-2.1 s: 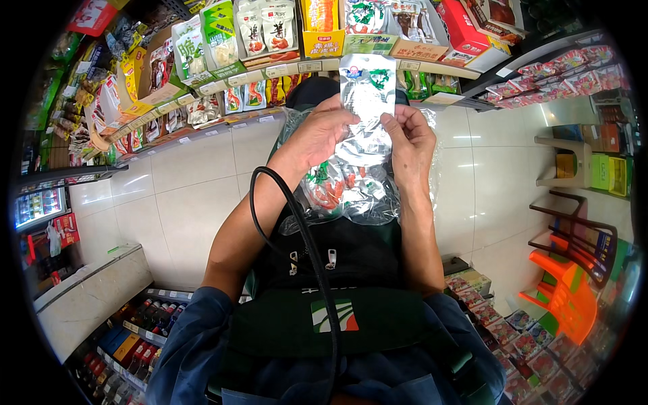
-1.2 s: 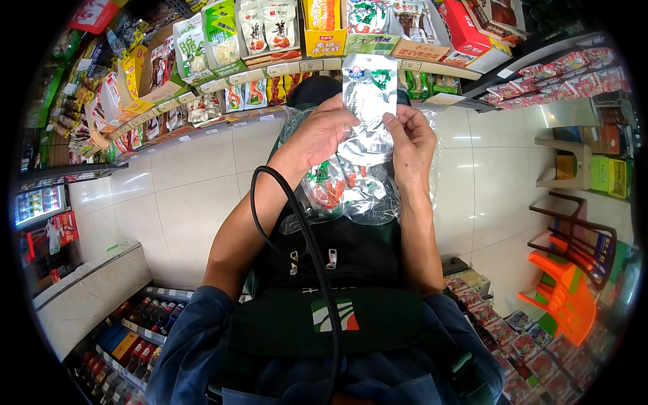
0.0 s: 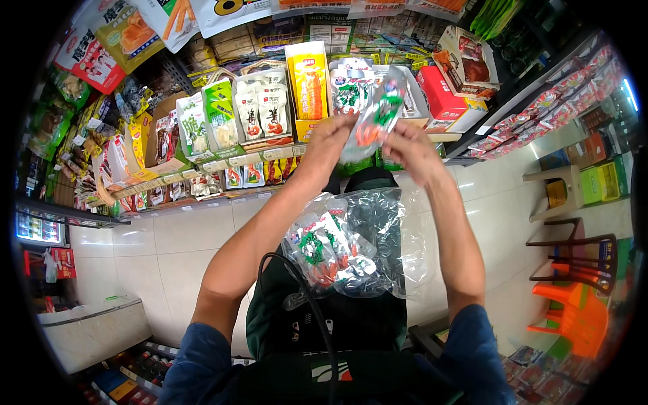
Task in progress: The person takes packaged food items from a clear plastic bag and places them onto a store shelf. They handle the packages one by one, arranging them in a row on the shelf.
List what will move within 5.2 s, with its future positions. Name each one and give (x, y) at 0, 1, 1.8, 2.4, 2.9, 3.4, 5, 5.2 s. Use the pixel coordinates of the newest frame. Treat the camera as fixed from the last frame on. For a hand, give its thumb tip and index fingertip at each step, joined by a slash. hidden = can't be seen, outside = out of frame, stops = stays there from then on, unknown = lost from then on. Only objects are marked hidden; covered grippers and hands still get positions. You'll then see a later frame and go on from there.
silver snack pouch with green and red print: (377, 116) (360, 93) stops
left hand: (352, 127)/(361, 123) (354, 119)/(352, 120) (359, 124)/(360, 120) (355, 200)/(361, 189) (352, 204)/(356, 195) stops
right hand: (379, 133)/(377, 136) (372, 104)/(381, 77) (363, 102)/(358, 86) (538, 285)/(534, 274) outside unknown

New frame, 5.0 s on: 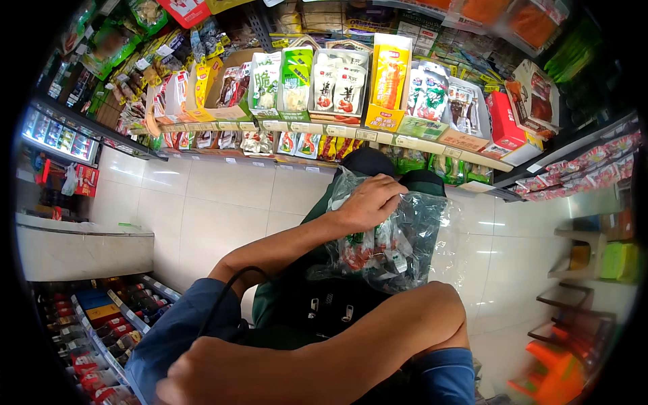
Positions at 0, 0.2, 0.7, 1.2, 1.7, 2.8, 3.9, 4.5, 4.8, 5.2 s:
silver snack pouch with green and red print: hidden hidden hidden hidden hidden hidden hidden (518, 245) (481, 211) (455, 167)
clear plastic bag of snack pouches: (385, 235) (386, 234) (392, 244) (388, 244) (391, 241) (396, 236) (405, 246) (391, 243) (382, 242) (382, 242)
left hand: (398, 200)/(403, 193) (398, 201)/(404, 193) (399, 197)/(404, 190) (398, 196)/(403, 188) (391, 198)/(400, 189) (401, 199)/(404, 192) (411, 221)/(407, 210) (406, 219)/(417, 196) (438, 209)/(444, 197) (429, 192)/(434, 161)
right hand: outside outside (472, 220)/(464, 216) (456, 251)/(458, 252) (458, 251)/(460, 246) (402, 246)/(404, 237) (417, 252)/(421, 241) (510, 249)/(509, 243) (475, 219)/(474, 210) (442, 193)/(458, 177)

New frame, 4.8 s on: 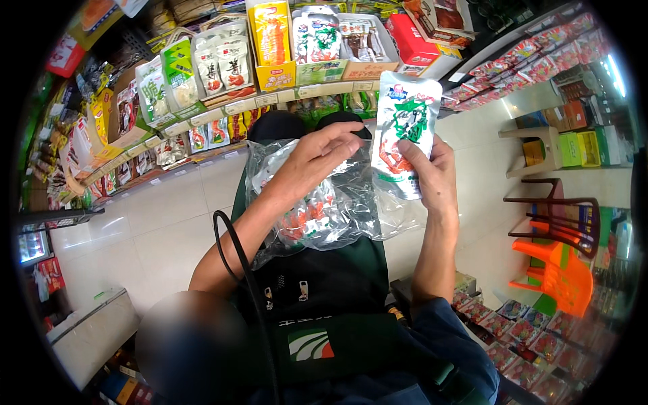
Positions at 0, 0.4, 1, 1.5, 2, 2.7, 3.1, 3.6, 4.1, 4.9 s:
silver snack pouch with green and red print: (406, 132) (361, 96) (314, 123) (316, 123) (334, 103) (319, 13) (316, 36) (314, 36) (324, 30) (316, 39)
left hand: (356, 145)/(360, 131) (338, 131)/(336, 98) (302, 132)/(330, 127) (304, 135)/(331, 132) (317, 115)/(320, 100) (307, 19)/(301, 14) (298, 37)/(293, 33) (294, 40)/(297, 7) (296, 36)/(307, 10) (298, 48)/(294, 26)
right hand: (402, 142)/(398, 133) (355, 128)/(369, 105) (311, 168)/(320, 137) (311, 171)/(321, 139) (344, 133)/(347, 112) (334, 34)/(338, 29) (330, 56)/(333, 51) (318, 63)/(329, 56) (309, 69)/(316, 62) (321, 48)/(326, 57)

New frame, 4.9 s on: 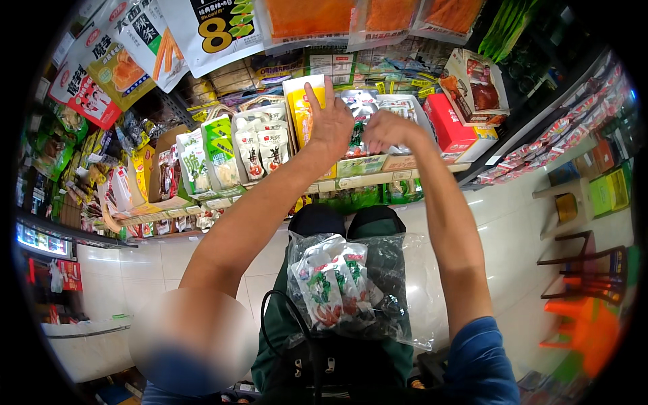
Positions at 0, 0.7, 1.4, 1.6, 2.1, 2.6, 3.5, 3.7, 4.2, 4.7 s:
clear plastic bag of snack pouches: (352, 288) (352, 288) (352, 288) (352, 288) (332, 280) (286, 291) (231, 314) (229, 311) (243, 308) (325, 315)
pale yellow cloth: (111, 223) (111, 223) (111, 223) (111, 223) (111, 223) (111, 223) (114, 212) (110, 216) (95, 247) (292, 288)
left hand: (341, 135)/(336, 110) (349, 133)/(348, 109) (350, 134)/(348, 110) (364, 151)/(367, 124) (330, 312)/(328, 275) (282, 320)/(263, 289) (219, 332)/(200, 314) (218, 329)/(200, 313) (233, 324)/(212, 299) (301, 322)/(303, 296)
right hand: (363, 137)/(368, 144) (367, 96)/(368, 94) (394, 92)/(394, 96) (390, 91)/(387, 97) (321, 242)/(320, 238) (229, 249)/(233, 242) (116, 212)/(112, 208) (110, 213)/(109, 210) (104, 229)/(104, 226) (287, 235)/(278, 226)

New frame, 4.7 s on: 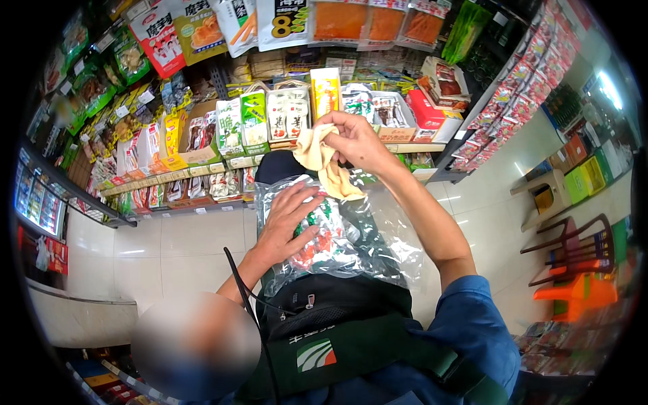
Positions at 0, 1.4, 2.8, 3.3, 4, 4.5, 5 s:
clear plastic bag of snack pouches: (334, 231) (382, 207) stops
pale yellow cloth: (324, 160) (348, 93) (357, 82) (348, 92) (356, 84) (396, 102) (406, 127)
left hand: (315, 229)/(321, 199) (368, 124)/(363, 114) (369, 125)/(362, 117) (368, 126)/(361, 117) (362, 128)/(356, 122) (362, 131)/(355, 126) (385, 138)/(385, 127)
right hand: (320, 136)/(313, 133) (358, 97)/(358, 97) (367, 87)/(368, 84) (360, 95)/(354, 95) (366, 93)/(363, 87) (406, 103)/(407, 94) (413, 127)/(412, 124)

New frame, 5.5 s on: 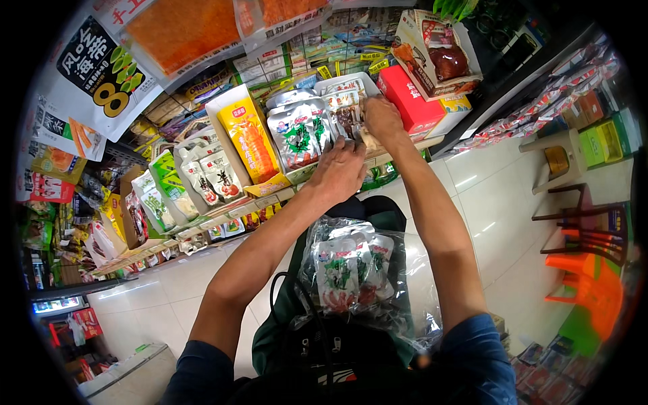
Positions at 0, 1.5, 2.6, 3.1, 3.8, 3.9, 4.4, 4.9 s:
pale yellow cloth: (371, 137) (380, 151) (384, 188) (392, 183) (386, 194) (385, 195) (371, 214) (351, 227)
white packet with brown meat snack: (347, 115) (367, 99) (354, 166) (355, 170) (357, 176) (357, 178) (341, 176) (306, 190)
left hand: (361, 166)/(357, 149) (357, 111)/(349, 98) (353, 157)/(355, 137) (352, 160)/(352, 139) (359, 169)/(359, 151) (359, 169)/(358, 151) (326, 150)/(353, 150) (325, 151)/(340, 163)
right hand: (369, 111)/(371, 111) (389, 113)/(385, 115) (371, 158)/(369, 152) (402, 146)/(389, 143) (373, 164)/(370, 161) (376, 162)/(371, 158) (365, 198)/(360, 192) (344, 220)/(344, 212)

